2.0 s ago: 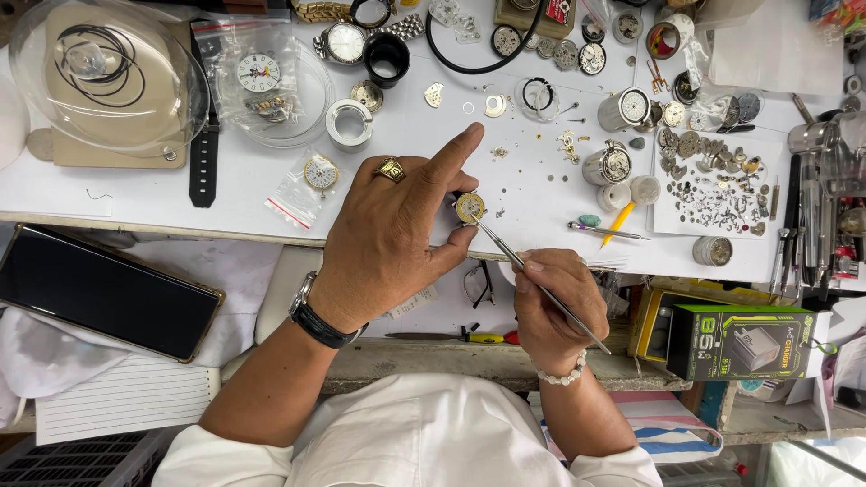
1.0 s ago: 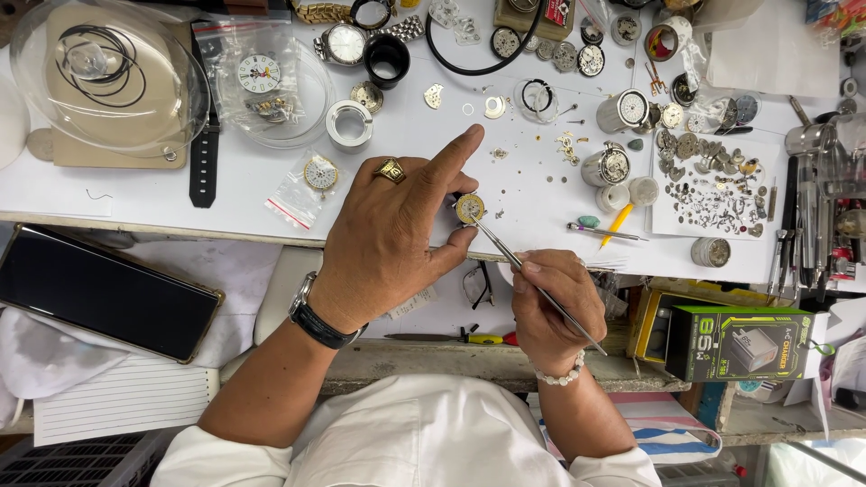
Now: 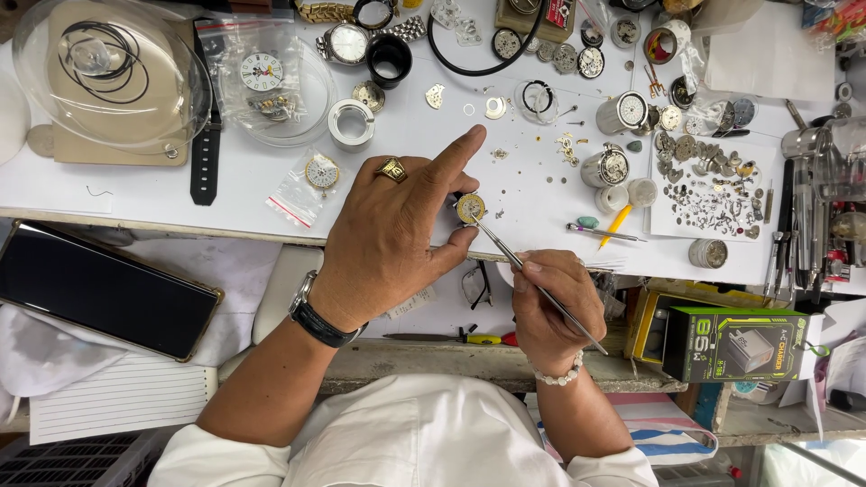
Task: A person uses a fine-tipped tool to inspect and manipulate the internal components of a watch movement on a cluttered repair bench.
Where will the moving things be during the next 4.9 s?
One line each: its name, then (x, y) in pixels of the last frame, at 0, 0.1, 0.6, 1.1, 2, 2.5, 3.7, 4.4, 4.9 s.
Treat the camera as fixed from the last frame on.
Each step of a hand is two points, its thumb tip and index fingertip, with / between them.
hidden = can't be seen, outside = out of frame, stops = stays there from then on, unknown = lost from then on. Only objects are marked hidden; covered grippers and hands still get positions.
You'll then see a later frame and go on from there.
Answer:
metal tweezers: (540, 285) (540, 285) (540, 285) (539, 286) (540, 286) (540, 287) (544, 287) (548, 288) (553, 308)
right hand: (522, 270)/(530, 270) (523, 271)/(532, 271) (523, 271)/(531, 271) (522, 270)/(531, 271) (522, 270)/(530, 270) (524, 271)/(530, 270) (526, 272)/(535, 272) (530, 276)/(542, 272) (542, 291)/(548, 289)

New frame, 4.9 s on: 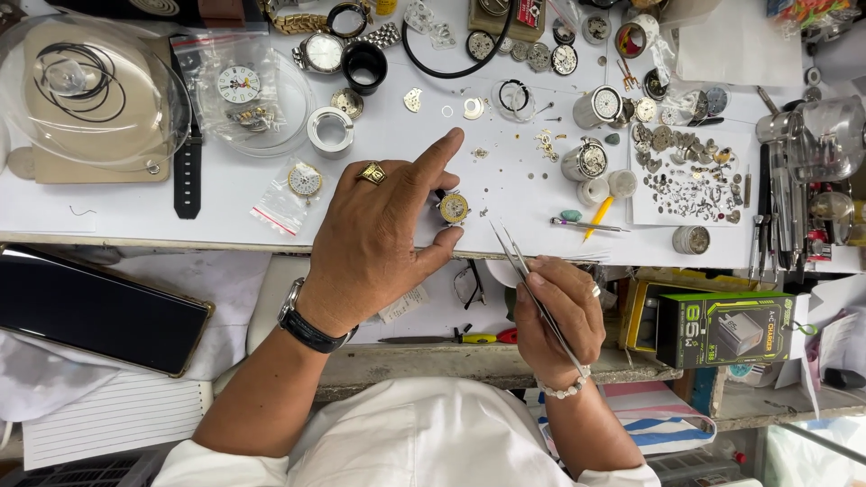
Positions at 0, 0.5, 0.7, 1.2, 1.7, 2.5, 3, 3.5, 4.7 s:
metal tweezers: (539, 302) (535, 302) (544, 276) (535, 270) (538, 272) (534, 275) (500, 280) (469, 272) (490, 260)
gold watch movement in holder: (453, 207) (456, 206) (454, 205) (454, 206) (452, 206) (452, 207) (431, 197) (390, 166) (381, 160)
left hand: (451, 227)/(452, 143) (449, 223)/(456, 140) (445, 220)/(455, 138) (451, 222)/(454, 137) (447, 226)/(450, 136) (447, 225)/(451, 138) (425, 213)/(402, 117) (392, 189)/(322, 76) (384, 181)/(319, 76)
right hand: (527, 286)/(532, 283) (523, 284)/(525, 283) (528, 259)/(537, 255) (522, 251)/(523, 250) (525, 254)/(528, 251) (521, 255)/(523, 257) (491, 264)/(491, 261) (461, 255)/(458, 251) (482, 250)/(480, 241)

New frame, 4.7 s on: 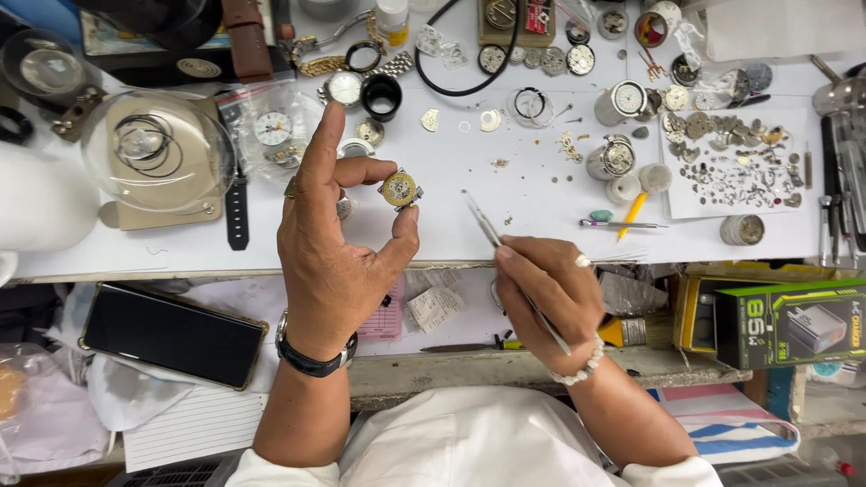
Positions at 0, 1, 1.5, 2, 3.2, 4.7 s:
metal tweezers: (516, 273) (553, 281) (587, 290) (553, 293) (546, 295) (571, 304)
gold watch movement in holder: (399, 189) (470, 227) stops
left hand: (406, 207)/(334, 123) (462, 240)/(457, 156) (466, 238)/(459, 160) (465, 240)/(456, 162) (465, 241)/(456, 161) (457, 235)/(460, 157)
right hand: (507, 264)/(503, 256) (544, 269)/(542, 269) (569, 276)/(583, 276) (534, 282)/(551, 283) (526, 280)/(533, 280) (558, 291)/(565, 287)

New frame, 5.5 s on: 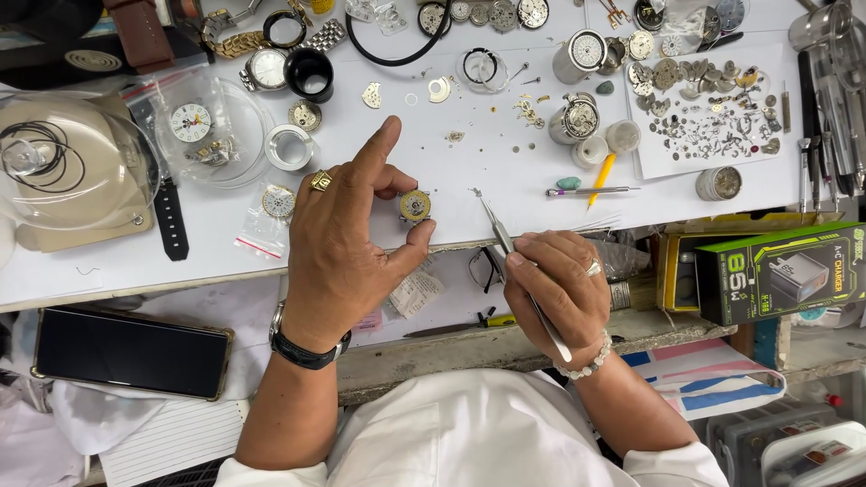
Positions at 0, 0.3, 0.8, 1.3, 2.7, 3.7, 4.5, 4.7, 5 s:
metal tweezers: (524, 277) (525, 287) (490, 268) (539, 265) (511, 271) (501, 273) (533, 282) (531, 282) (527, 275)
left hand: (419, 220)/(393, 131) (418, 218)/(392, 130) (421, 221)/(381, 131) (429, 220)/(388, 136) (429, 226)/(380, 136) (428, 227)/(382, 136) (428, 221)/(396, 138) (430, 220)/(397, 137) (441, 227)/(394, 138)
right hand: (516, 264)/(513, 264) (508, 267)/(513, 268) (479, 259)/(474, 256) (519, 254)/(527, 253) (486, 262)/(497, 256) (477, 260)/(481, 260) (521, 268)/(518, 270) (520, 267)/(517, 267) (520, 262)/(510, 261)

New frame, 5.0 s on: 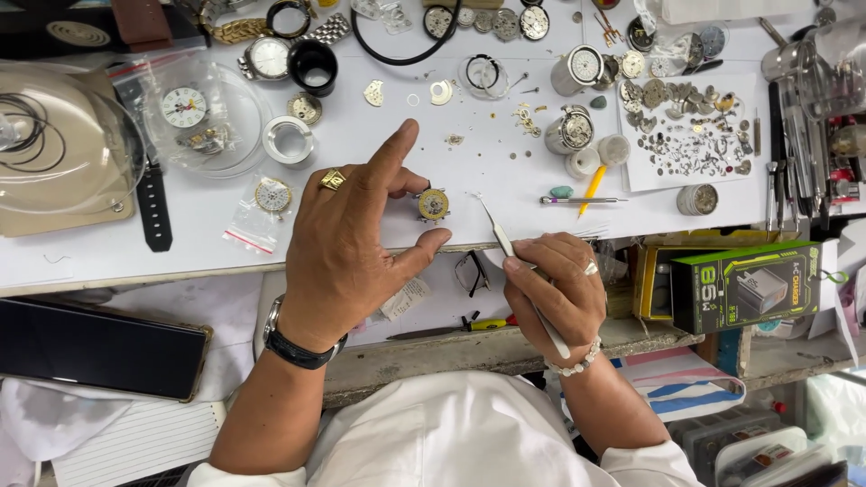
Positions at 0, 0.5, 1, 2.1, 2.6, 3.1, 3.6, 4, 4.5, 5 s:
metal tweezers: (525, 279) (512, 293) stops
right hand: (517, 266)/(510, 265) (499, 276)/(491, 285) (497, 275)/(487, 282) (495, 279)/(486, 284) (493, 281)/(483, 284) (491, 281)/(483, 285) (493, 276)/(485, 284) stops

